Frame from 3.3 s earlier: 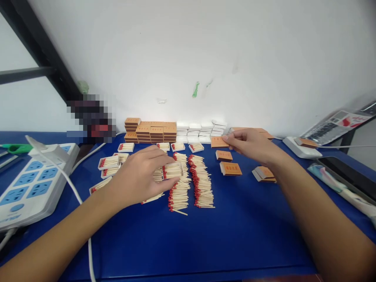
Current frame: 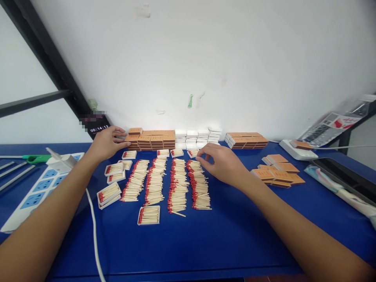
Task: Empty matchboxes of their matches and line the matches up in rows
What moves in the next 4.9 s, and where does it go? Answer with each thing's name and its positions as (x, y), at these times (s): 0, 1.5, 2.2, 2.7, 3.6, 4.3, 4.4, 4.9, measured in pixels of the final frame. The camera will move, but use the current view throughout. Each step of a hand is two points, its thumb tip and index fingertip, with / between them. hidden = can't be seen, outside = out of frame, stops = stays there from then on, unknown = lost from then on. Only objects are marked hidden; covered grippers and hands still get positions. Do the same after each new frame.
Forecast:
left hand: (133, 144)/(125, 135) (137, 146)/(128, 134) (146, 142)/(141, 144) (155, 149)/(155, 147) (150, 151)/(150, 151) (150, 153)/(151, 154) (151, 153)/(151, 154) (154, 153)/(153, 154)
right hand: (199, 157)/(198, 159) (202, 157)/(202, 160) (201, 158)/(201, 161) (202, 158)/(201, 161) (202, 158)/(202, 161) (216, 159)/(218, 157) (223, 172)/(222, 162) (230, 181)/(231, 172)

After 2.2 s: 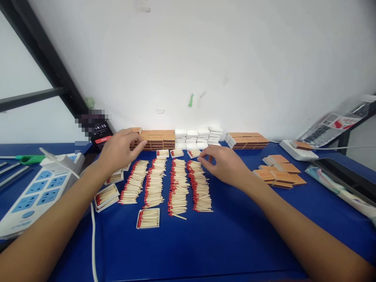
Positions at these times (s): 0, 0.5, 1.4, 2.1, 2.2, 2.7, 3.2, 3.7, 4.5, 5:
orange matchbox sleeve: hidden hidden hidden (227, 172) (227, 172) (229, 172) (193, 170) (164, 146) (143, 129) (144, 131)
orange matchbox sleeve: hidden hidden hidden (227, 178) (227, 178) (228, 178) (193, 177) (188, 149) (157, 131) (156, 130)
left hand: (146, 142)/(140, 144) (154, 150)/(154, 147) (149, 151)/(150, 151) (149, 153)/(150, 154) (150, 153)/(151, 154) (154, 153)/(153, 155) (183, 183)/(184, 160) (163, 151)/(160, 139) (138, 130)/(135, 128) (140, 131)/(136, 130)
right hand: (202, 158)/(202, 162) (203, 158)/(202, 162) (203, 158)/(202, 162) (217, 159)/(219, 158) (224, 173)/(223, 163) (232, 182)/(232, 172) (193, 180)/(195, 173) (182, 158)/(185, 147) (158, 134)/(162, 130) (158, 133)/(161, 131)

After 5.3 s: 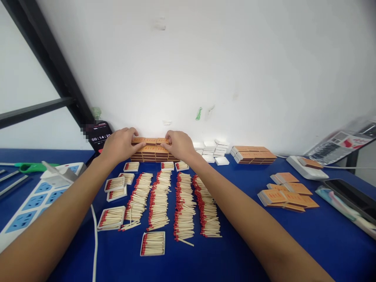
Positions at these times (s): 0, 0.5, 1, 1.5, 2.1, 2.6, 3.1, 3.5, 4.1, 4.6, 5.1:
left hand: (143, 143)/(137, 137) (145, 143)/(136, 137) (145, 143)/(134, 140) (146, 143)/(134, 140) (146, 153)/(131, 141) (146, 156)/(132, 139) (147, 158)/(133, 140) (145, 156)/(132, 137) (160, 169)/(160, 167) (165, 168)/(167, 164) (164, 169)/(167, 165)
right hand: (163, 144)/(167, 141) (162, 144)/(167, 141) (163, 144)/(167, 141) (163, 143)/(166, 141) (162, 153)/(167, 140) (163, 160)/(165, 141) (163, 160)/(165, 140) (167, 149)/(171, 137) (183, 168)/(182, 163) (184, 171)/(188, 164) (183, 173)/(186, 167)

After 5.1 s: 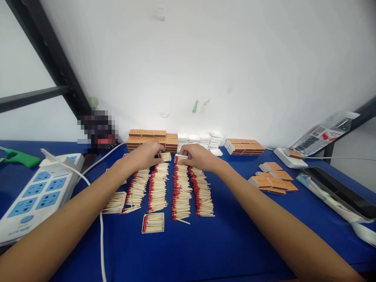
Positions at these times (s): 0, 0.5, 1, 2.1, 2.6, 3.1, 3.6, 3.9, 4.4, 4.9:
white matchbox tray: (165, 157) (166, 158) (166, 159) (166, 161) (167, 159) (165, 160) (164, 165) stops
left hand: (161, 160)/(164, 156) (161, 161)/(163, 160) (162, 161)/(161, 164) (162, 164)/(162, 164) (164, 161)/(164, 159) (161, 162)/(165, 157) (165, 165)/(166, 165) (164, 166)/(166, 168) (163, 165)/(168, 160) (165, 165)/(168, 159)
right hand: (179, 163)/(182, 158) (180, 168)/(182, 162) (180, 161)/(179, 158) (180, 167)/(181, 166) (180, 163)/(181, 163) (180, 164)/(182, 164) (180, 167)/(183, 163) (180, 167)/(181, 162) stops

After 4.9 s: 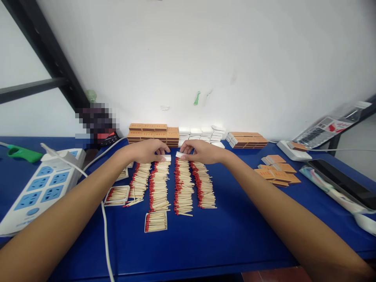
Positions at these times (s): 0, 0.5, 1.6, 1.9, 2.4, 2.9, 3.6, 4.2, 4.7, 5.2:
white matchbox tray: (166, 157) (166, 153) (166, 155) (168, 149) (178, 146) (198, 161) (221, 174) (218, 169) (211, 151) hidden
white matchbox tray: (180, 155) (182, 151) (185, 147) (183, 146) (202, 141) (230, 167) (224, 167) (218, 171) (211, 153) hidden
left hand: (166, 159)/(169, 153) (166, 155)/(171, 154) (167, 156)/(170, 151) (169, 149)/(171, 148) (180, 134)/(182, 143) (199, 147)/(201, 154) (196, 120)/(194, 136) (193, 118)/(185, 136) (152, 145)/(147, 152) (154, 148)/(147, 155)
right hand: (181, 159)/(181, 154) (182, 153)/(182, 149) (184, 142)/(185, 146) (183, 139)/(189, 146) (200, 130)/(208, 144) (220, 149)/(227, 158) (226, 168)/(233, 170) (222, 165)/(229, 168) (216, 150)/(220, 155) (192, 139)/(195, 137)

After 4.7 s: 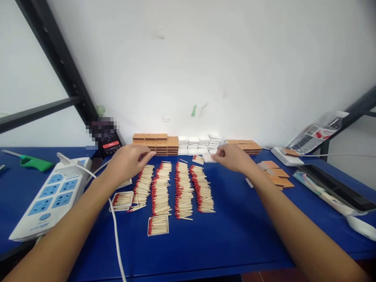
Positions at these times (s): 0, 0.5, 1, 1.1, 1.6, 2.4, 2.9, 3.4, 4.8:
right hand: (213, 157)/(217, 161) (191, 147)/(193, 145) (189, 145)/(192, 145) (189, 144)/(192, 144) (201, 146)/(206, 149) (217, 158)/(217, 156) (216, 155)/(213, 155) (203, 145)/(208, 146) (198, 143)/(198, 142)

